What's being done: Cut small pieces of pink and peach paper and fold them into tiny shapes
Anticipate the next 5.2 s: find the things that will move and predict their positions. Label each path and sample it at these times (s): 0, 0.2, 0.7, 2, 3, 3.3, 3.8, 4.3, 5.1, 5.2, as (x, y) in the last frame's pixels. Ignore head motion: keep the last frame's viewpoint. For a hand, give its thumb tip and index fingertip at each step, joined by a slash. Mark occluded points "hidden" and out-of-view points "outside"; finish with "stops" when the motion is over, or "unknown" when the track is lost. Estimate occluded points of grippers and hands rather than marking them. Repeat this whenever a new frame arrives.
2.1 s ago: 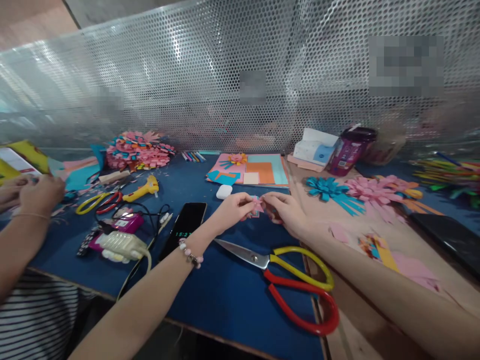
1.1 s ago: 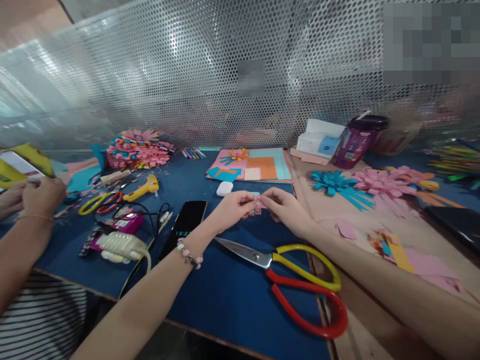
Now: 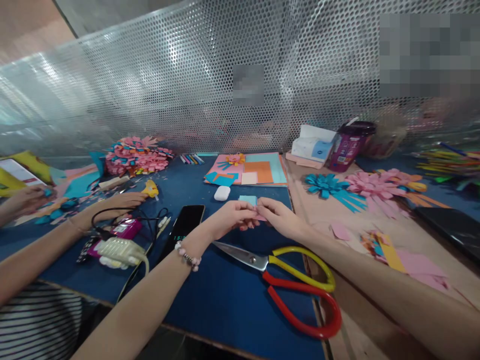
left hand: (261, 214)/(258, 218) (257, 207)/(254, 210) (257, 205)/(254, 204) stops
right hand: (256, 206)/(264, 217) (258, 201)/(262, 209) (258, 204)/(258, 208) stops

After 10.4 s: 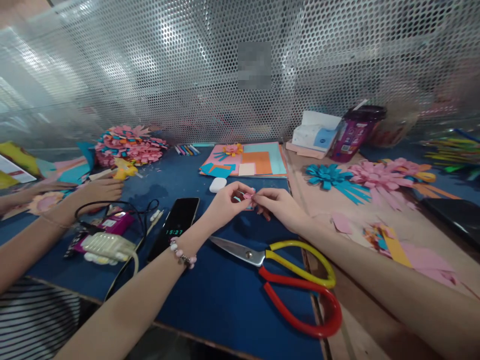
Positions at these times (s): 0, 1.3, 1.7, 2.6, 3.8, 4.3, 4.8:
left hand: (253, 199)/(253, 194) (249, 197)/(248, 186) (251, 198)/(250, 186) (250, 197)/(251, 189) stops

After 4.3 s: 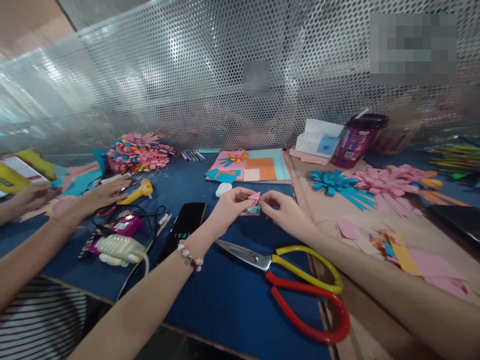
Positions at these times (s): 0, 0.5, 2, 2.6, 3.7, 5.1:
right hand: (260, 203)/(260, 206) (260, 200)/(259, 204) (260, 197)/(257, 196) (258, 200)/(260, 200) stops

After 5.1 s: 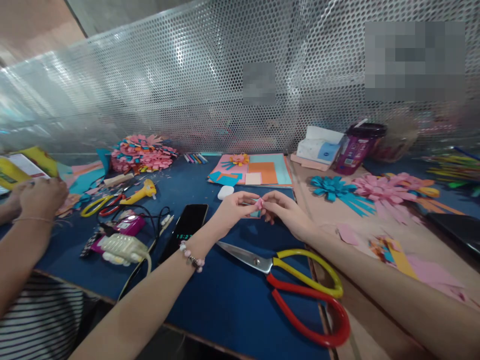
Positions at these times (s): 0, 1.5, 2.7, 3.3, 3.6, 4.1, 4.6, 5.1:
left hand: (261, 206)/(261, 198) (257, 204)/(258, 192) (259, 208)/(260, 192) (259, 209)/(258, 191) (259, 209)/(258, 190) (258, 209)/(257, 189) (258, 207)/(254, 190) (254, 204)/(249, 189)
right hand: (263, 201)/(263, 202) (257, 215)/(258, 214) (260, 213)/(261, 219) (261, 211)/(261, 221) (261, 212)/(261, 221) (260, 213)/(258, 220) (261, 209)/(258, 220) (259, 213)/(253, 214)

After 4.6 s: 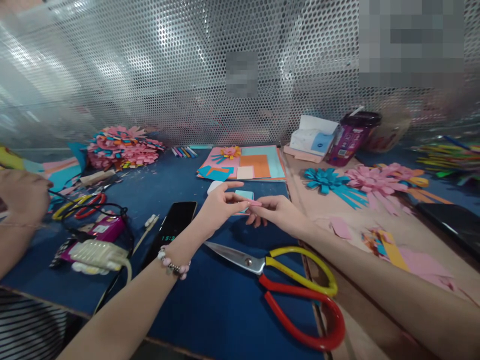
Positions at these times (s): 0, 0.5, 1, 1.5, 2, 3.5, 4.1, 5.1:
left hand: (249, 204)/(245, 185) (245, 201)/(240, 185) (250, 201)/(250, 199) (252, 205)/(251, 200) (250, 202)/(247, 202) (255, 203)/(249, 204) stops
right hand: (252, 206)/(249, 218) (250, 210)/(244, 211) (252, 206)/(247, 213) (256, 200)/(252, 201) (256, 199)/(252, 192) (256, 201)/(252, 204) stops

